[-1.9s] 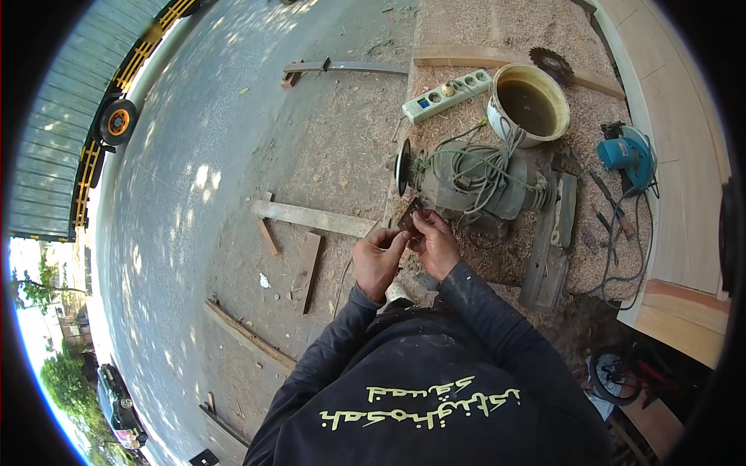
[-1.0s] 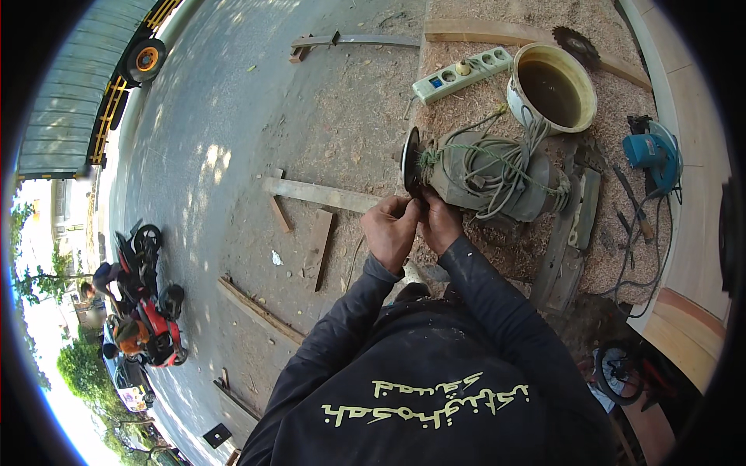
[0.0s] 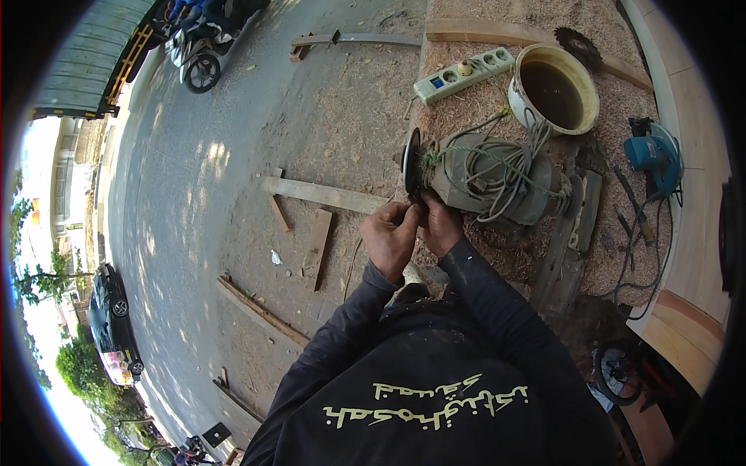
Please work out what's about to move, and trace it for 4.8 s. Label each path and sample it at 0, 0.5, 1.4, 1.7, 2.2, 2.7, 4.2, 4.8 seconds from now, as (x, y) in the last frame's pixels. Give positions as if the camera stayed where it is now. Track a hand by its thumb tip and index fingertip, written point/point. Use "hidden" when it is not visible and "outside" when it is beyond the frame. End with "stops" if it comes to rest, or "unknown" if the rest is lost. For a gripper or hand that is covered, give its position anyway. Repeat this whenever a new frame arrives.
small flat metal blade: (418, 202) (414, 203) (409, 211) (408, 214) (409, 218) (410, 210) (411, 213) (409, 221)
left hand: (415, 208)/(411, 206) (414, 215)/(409, 213) (411, 228)/(409, 226) (407, 233)/(407, 233) (407, 241)/(406, 239) (409, 228)/(409, 227) (411, 231)/(405, 232) (410, 243)/(405, 243)
right hand: (422, 189)/(418, 183) (422, 190)/(417, 185) (420, 198)/(417, 202) (416, 202)/(415, 206) (416, 209)/(416, 212) (419, 198)/(416, 200) (419, 202)/(415, 203) unknown

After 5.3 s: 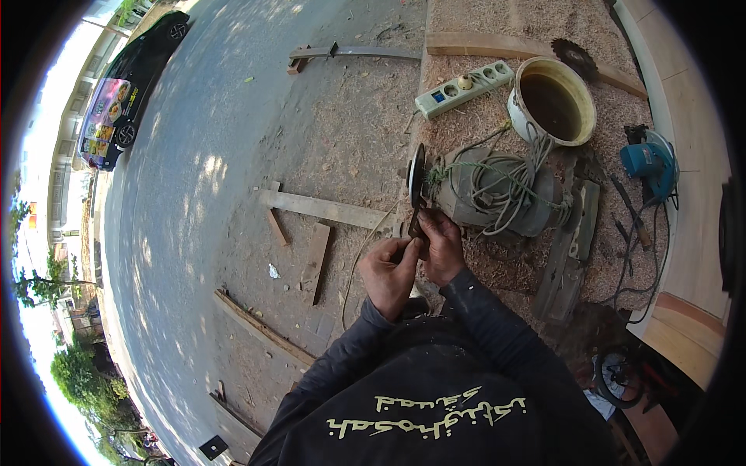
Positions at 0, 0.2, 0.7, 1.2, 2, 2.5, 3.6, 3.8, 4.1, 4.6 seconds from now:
left hand: (415, 243)/(411, 243) (417, 235)/(413, 235) (418, 222)/(414, 221) (417, 240)/(412, 238) (412, 260)/(408, 259) (413, 255)/(410, 255) (420, 223)/(415, 223) (420, 224)/(415, 223) (418, 234)/(414, 232) (411, 251)/(410, 251)

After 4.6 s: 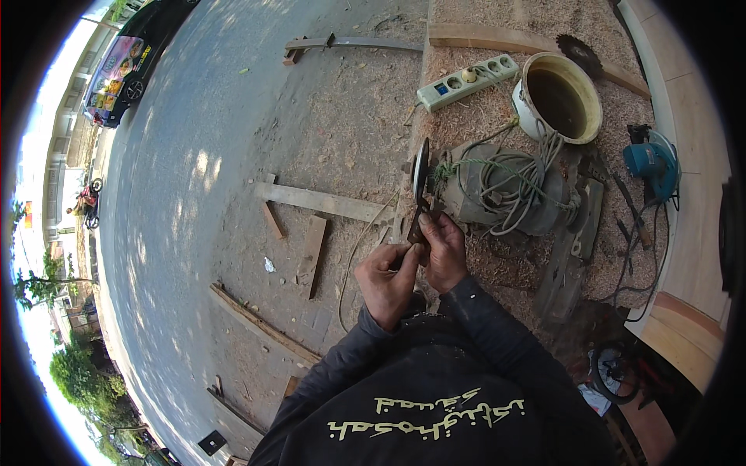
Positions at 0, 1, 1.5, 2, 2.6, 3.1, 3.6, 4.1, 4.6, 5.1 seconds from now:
small flat metal blade: (416, 228) (416, 229) (416, 229) (417, 223) (420, 216) (428, 216) (423, 216) (417, 224) (413, 242) (424, 209)
left hand: (414, 249)/(412, 249) (415, 253)/(414, 253) (414, 251)/(414, 250) (418, 243)/(416, 243) (420, 230)/(417, 230) (423, 221)/(419, 221) (421, 228)/(418, 227) (417, 241)/(415, 241) (411, 264)/(410, 264) (421, 221)/(417, 220)
right hand: (425, 215)/(423, 218) (425, 220)/(423, 224) (424, 217)/(422, 222) (427, 211)/(424, 214) (430, 205)/(427, 200) (431, 202)/(427, 196) (433, 202)/(429, 199) (427, 211)/(424, 213) (423, 230)/(420, 234) (432, 198)/(428, 192)

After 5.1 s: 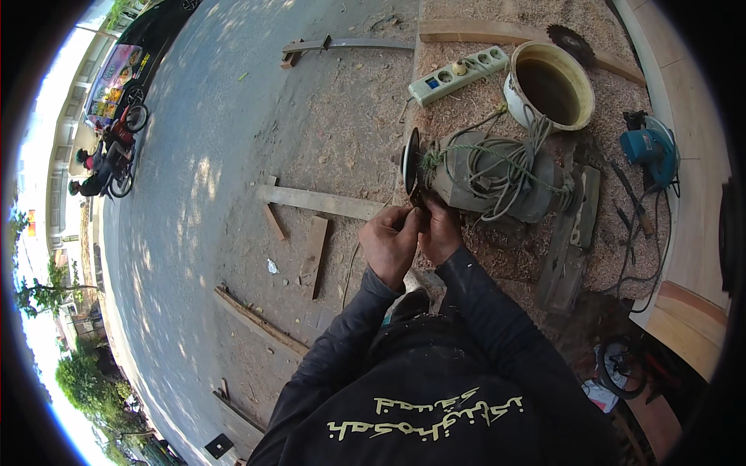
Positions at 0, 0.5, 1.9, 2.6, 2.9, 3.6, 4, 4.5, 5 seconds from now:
small flat metal blade: (417, 202) (421, 205) (409, 213) (410, 231) (416, 203) (418, 204) (413, 205) (410, 210) (408, 214)
left hand: (414, 212)/(410, 212) (414, 210)/(410, 209) (410, 234)/(408, 235) (407, 256)/(404, 254) (416, 218)/(413, 218) (416, 212)/(412, 212) (414, 219)/(410, 219) (412, 228)/(409, 229) (409, 235)/(408, 234)
right hand: (425, 191)/(421, 185) (421, 194)/(418, 188) (418, 202)/(416, 206) (417, 222)/(414, 227) (427, 194)/(422, 191) (424, 193)/(421, 186) (421, 196)/(419, 187) (420, 199)/(416, 196) (418, 202)/(416, 206)

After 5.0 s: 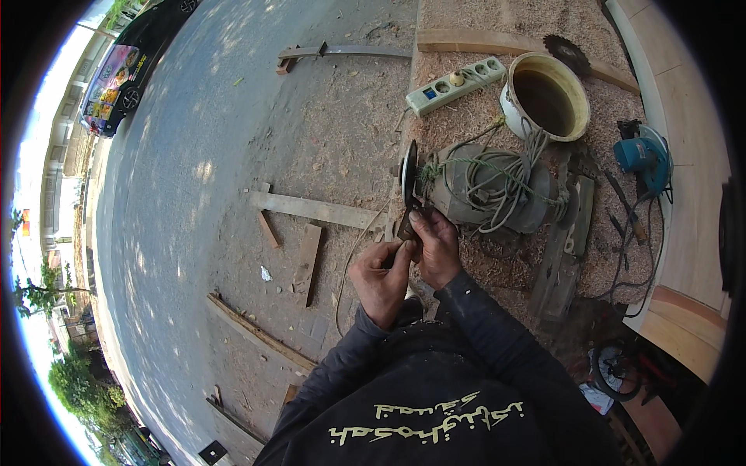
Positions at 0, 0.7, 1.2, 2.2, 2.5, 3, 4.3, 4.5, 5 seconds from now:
small flat metal blade: (406, 225) (404, 231) (380, 275) (406, 250) (417, 221) (416, 210) (418, 213) (416, 213) (412, 215)
left hand: (407, 246)/(405, 245) (403, 258)/(401, 257) (360, 270)/(364, 256) (387, 266)/(389, 257) (411, 243)/(409, 242) (413, 219)/(409, 220) (413, 223)/(411, 220) (415, 223)/(411, 223) (412, 228)/(410, 229)
right hand: (415, 213)/(413, 216) (412, 222)/(411, 227) (392, 281)/(390, 272) (411, 263)/(414, 255) (429, 220)/(425, 220) (425, 202)/(418, 196) stops

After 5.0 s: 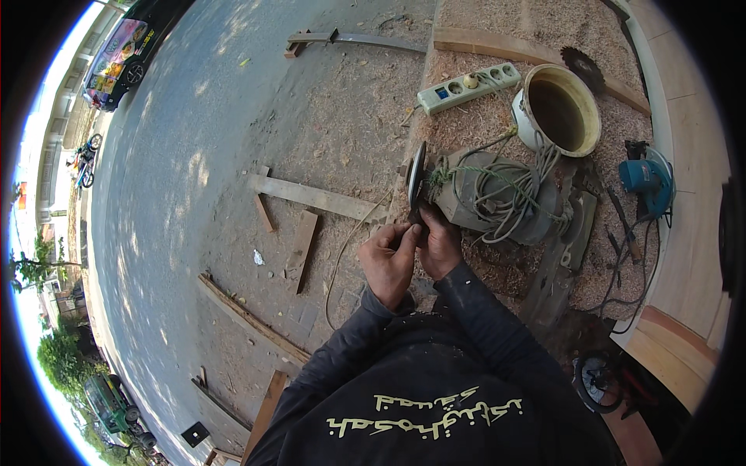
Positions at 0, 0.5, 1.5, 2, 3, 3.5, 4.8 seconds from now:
left hand: (414, 229)/(411, 229) (413, 235)/(411, 235) (407, 244)/(405, 244) (405, 251)/(402, 247) (416, 220)/(410, 220) (416, 218)/(411, 217) (410, 235)/(407, 236)
right hand: (424, 206)/(419, 200) (424, 207)/(420, 209) (419, 214)/(414, 217) (416, 219)/(415, 226) (425, 203)/(420, 195) (425, 203)/(421, 196) (422, 210)/(418, 209)

